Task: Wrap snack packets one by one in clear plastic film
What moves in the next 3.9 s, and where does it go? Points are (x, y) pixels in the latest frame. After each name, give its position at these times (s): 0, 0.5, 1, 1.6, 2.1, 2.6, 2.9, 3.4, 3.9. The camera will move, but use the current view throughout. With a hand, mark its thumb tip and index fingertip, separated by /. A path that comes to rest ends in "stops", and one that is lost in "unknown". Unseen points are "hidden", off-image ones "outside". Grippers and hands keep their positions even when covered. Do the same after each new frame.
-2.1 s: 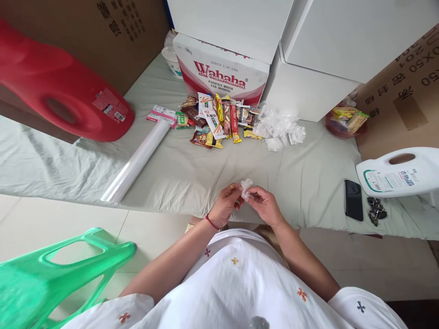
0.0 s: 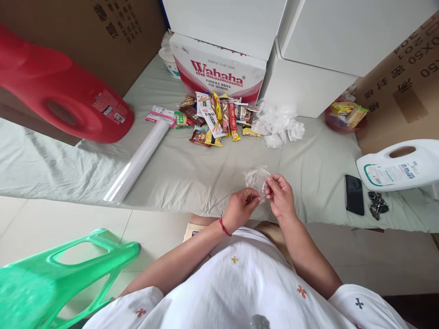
clear plastic film sheet: (258, 180) (257, 187) (247, 178) (239, 182) (231, 176) (234, 179) (232, 180) (230, 183) (229, 184)
left hand: (263, 199)/(259, 200) (256, 187)/(253, 191) (220, 178)/(216, 181) (207, 180)/(204, 182) (196, 169)/(190, 170) (239, 181)/(233, 184) (234, 181)/(230, 190) (198, 174)/(202, 189) (191, 184)/(189, 181)
right hand: (268, 176)/(270, 180) (267, 187)/(267, 189) (283, 187)/(283, 190) (271, 169)/(275, 165) (265, 173)/(268, 176) (233, 208)/(229, 210) (243, 184)/(242, 168) (257, 164)/(258, 170) (264, 176)/(265, 182)

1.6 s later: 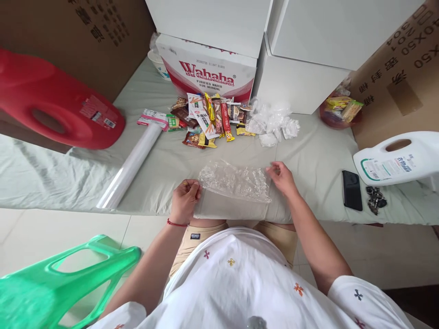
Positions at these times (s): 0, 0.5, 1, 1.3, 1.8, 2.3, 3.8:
clear plastic film sheet: (235, 182) (226, 177) (229, 180) (227, 181) (225, 183) stops
left hand: (202, 182)/(198, 184) (189, 172)/(184, 172) (233, 182)/(227, 185) (228, 182)/(225, 191) (191, 177)/(196, 191) (184, 187)/(182, 184) (211, 180)/(212, 165)
right hand: (267, 168)/(270, 164) (260, 173)/(263, 175) (228, 209)/(224, 211) (237, 184)/(236, 168) (251, 164)/(253, 170) (259, 175)/(260, 181) (225, 135)/(233, 132)

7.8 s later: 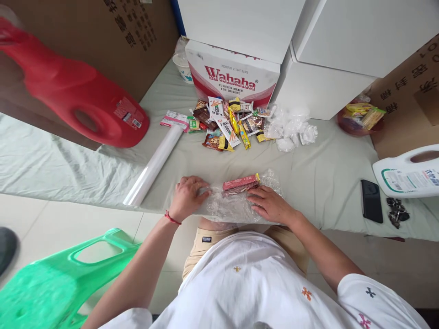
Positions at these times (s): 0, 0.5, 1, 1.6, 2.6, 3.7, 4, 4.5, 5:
clear plastic film sheet: (240, 198) (244, 198) (244, 198) (252, 198) (255, 196) (247, 195) (245, 192) (239, 190) (237, 188)
left hand: (208, 189)/(206, 186) (209, 190)/(203, 192) (206, 191)/(202, 191) (247, 194)/(258, 181) (241, 196)/(255, 187) (228, 194)/(238, 174) (225, 199)/(238, 175) (249, 213)/(241, 203) (214, 192)/(216, 196)
right hand: (253, 207)/(247, 202) (264, 173)/(263, 164) (277, 172)/(278, 172) (274, 177)/(276, 176) (292, 168)/(291, 169) (261, 189)/(254, 189) (246, 173)/(245, 176) stops

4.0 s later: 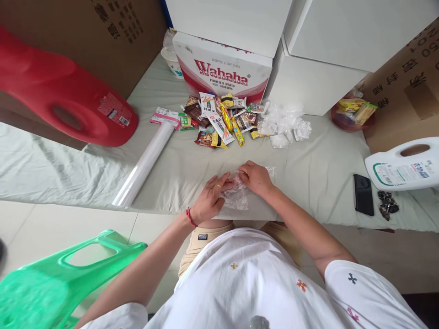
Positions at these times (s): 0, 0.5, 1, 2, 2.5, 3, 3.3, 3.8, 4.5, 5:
clear plastic film sheet: (239, 190) (232, 188) (231, 186) (238, 182) (241, 182) (247, 178) (248, 179) (246, 179) (250, 180) (251, 179)
long red snack packets: (237, 181) (234, 181) (235, 183) (239, 181) (237, 183) (241, 181) (240, 180) (241, 179) (247, 179) (248, 179)
left hand: (219, 198)/(231, 173) (243, 211)/(235, 201) (207, 191)/(210, 194) (211, 187)/(219, 176) (210, 186)/(210, 185) (231, 177)/(229, 177) (232, 185)/(235, 174) (228, 180)/(234, 176) (241, 183)/(242, 173) (241, 183)/(243, 174)
right hand: (240, 171)/(239, 174) (239, 170)/(241, 172) (239, 171)/(240, 173) (267, 165)/(267, 160) (232, 184)/(225, 180) (234, 182)/(228, 177) (239, 181)/(229, 176) (243, 178)/(237, 177) (267, 170)/(270, 169) (265, 171)/(267, 177)

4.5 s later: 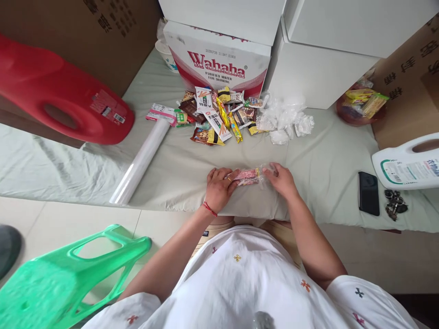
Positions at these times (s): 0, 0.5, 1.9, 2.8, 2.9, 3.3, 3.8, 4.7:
clear plastic film sheet: (248, 177) (248, 177) (241, 174) (231, 178) (230, 178) (230, 190) (240, 192) (383, 103)
long red snack packets: (245, 176) (246, 176) (239, 174) (232, 177) (231, 178) (230, 189) (240, 192) (383, 103)
left hand: (238, 180)/(240, 171) (238, 181)/(241, 172) (239, 188)/(243, 172) (230, 183)/(229, 171) (230, 184)/(228, 168) (221, 177)/(229, 162) (242, 179)/(234, 167) (213, 186)/(213, 185)
right hand: (266, 167)/(269, 167) (263, 169)/(265, 175) (230, 209)/(227, 191) (234, 186)/(229, 170) (233, 185)/(230, 171) (231, 179)/(228, 190) (240, 198)/(237, 197) (395, 104)/(385, 114)

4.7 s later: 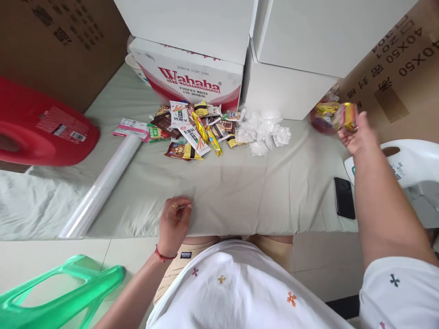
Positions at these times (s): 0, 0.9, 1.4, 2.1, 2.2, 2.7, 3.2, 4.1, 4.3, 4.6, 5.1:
clear plastic film sheet: hidden hidden (255, 129) (232, 197) (237, 192) (230, 198) (238, 202) (246, 195) (244, 202) (247, 202) (250, 205)
left hand: (190, 206)/(190, 204) (190, 216)/(193, 214) (193, 211)/(196, 212) (232, 200)/(230, 200) (228, 200)/(226, 201) (210, 197)/(208, 199) (233, 205)/(229, 187) (224, 214)/(227, 214) (241, 208)/(239, 204) (221, 203)/(217, 202) (226, 211)/(231, 196)
right hand: (355, 118)/(348, 126) (244, 111)/(243, 111) (255, 131)/(258, 136) (236, 200)/(238, 196) (241, 195)/(243, 195) (249, 199)/(251, 198) (253, 198)/(255, 197) (251, 194)/(250, 195) (247, 199)/(244, 200) (267, 192)/(268, 195) (275, 193)/(275, 195)

